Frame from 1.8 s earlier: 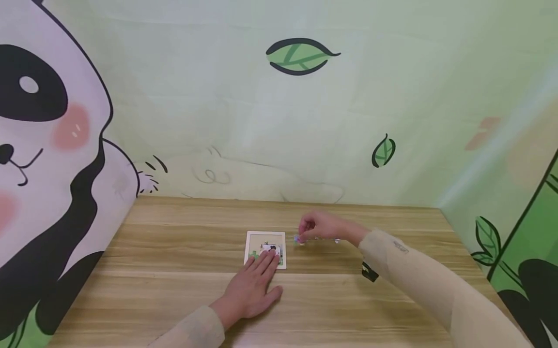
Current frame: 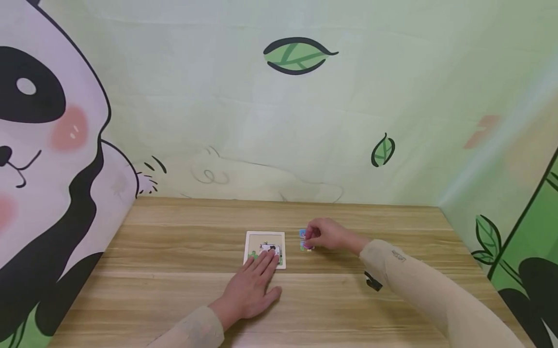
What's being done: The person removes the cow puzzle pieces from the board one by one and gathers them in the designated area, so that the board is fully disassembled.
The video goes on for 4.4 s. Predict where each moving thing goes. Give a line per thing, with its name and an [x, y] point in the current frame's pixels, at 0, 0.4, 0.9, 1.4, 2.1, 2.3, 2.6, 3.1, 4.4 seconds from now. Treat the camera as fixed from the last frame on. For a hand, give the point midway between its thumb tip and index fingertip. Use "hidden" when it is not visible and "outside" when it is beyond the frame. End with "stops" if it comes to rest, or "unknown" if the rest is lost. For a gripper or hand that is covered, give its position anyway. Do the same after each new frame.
right hand: [302, 238] [304, 241] [305, 241] [292, 235] [266, 233] [265, 234] [264, 237] [262, 239] unknown

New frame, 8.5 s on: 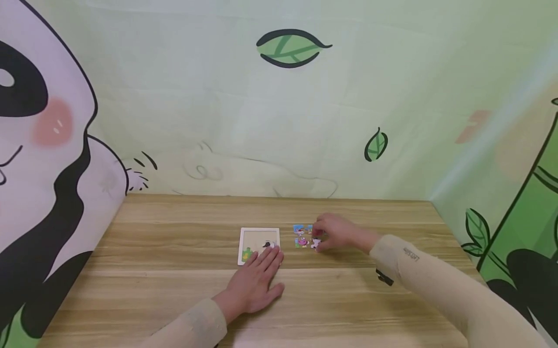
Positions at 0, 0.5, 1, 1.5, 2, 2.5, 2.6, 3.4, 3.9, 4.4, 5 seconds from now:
black and white puzzle piece: [269, 245] [269, 245] [269, 245] [269, 245] [269, 245] [269, 245] [269, 245] [270, 246] [270, 245] [270, 247] [286, 237]
right hand: [310, 239] [309, 239] [295, 232] [276, 229] [268, 230] [265, 236] [264, 236] [265, 237] [265, 237] [266, 237] [280, 227]

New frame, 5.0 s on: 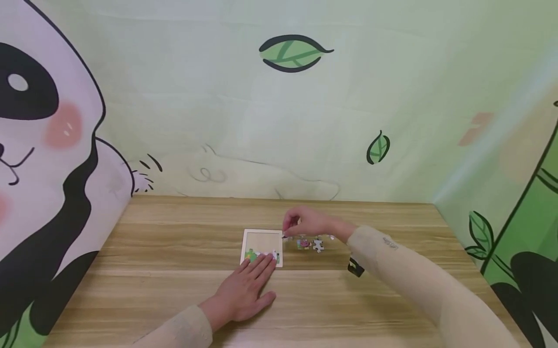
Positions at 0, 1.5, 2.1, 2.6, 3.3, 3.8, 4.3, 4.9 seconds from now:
black and white puzzle piece: [289, 239] [332, 242] [332, 245] [332, 246] [332, 245] [332, 246] [332, 246] hidden
right hand: [282, 228] [323, 233] [323, 235] [323, 235] [326, 237] [311, 233] [289, 231] [261, 236]

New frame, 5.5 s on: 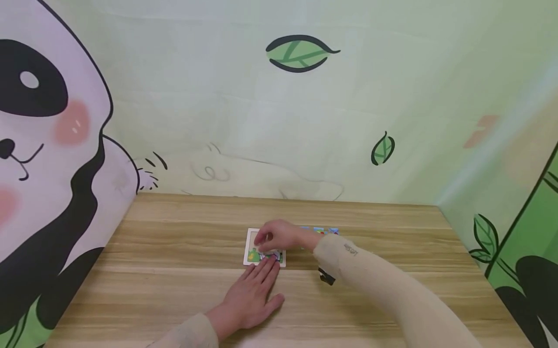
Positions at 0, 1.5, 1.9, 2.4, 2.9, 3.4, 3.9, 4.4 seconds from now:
green and yellow corner puzzle piece: [254, 255] [253, 255] [253, 255] [254, 256] [254, 255] [254, 256] [255, 252] [265, 243]
right hand: [256, 241] [253, 243] [255, 243] [256, 244] [255, 244] [254, 243] [255, 240] [265, 232]

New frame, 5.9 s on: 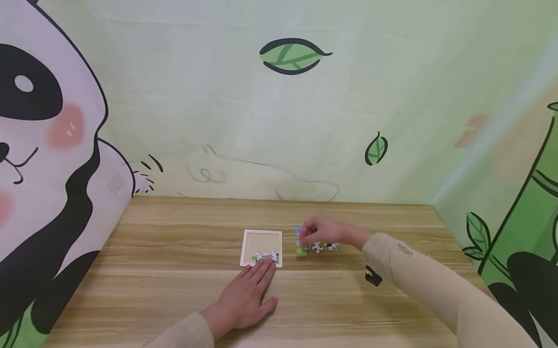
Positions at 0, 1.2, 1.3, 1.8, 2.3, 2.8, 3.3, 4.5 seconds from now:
green and yellow corner puzzle piece: [302, 250] [303, 259] stops
right hand: [297, 238] [298, 246] [298, 246] [301, 252] [302, 253] [292, 243] [268, 238] [258, 247]

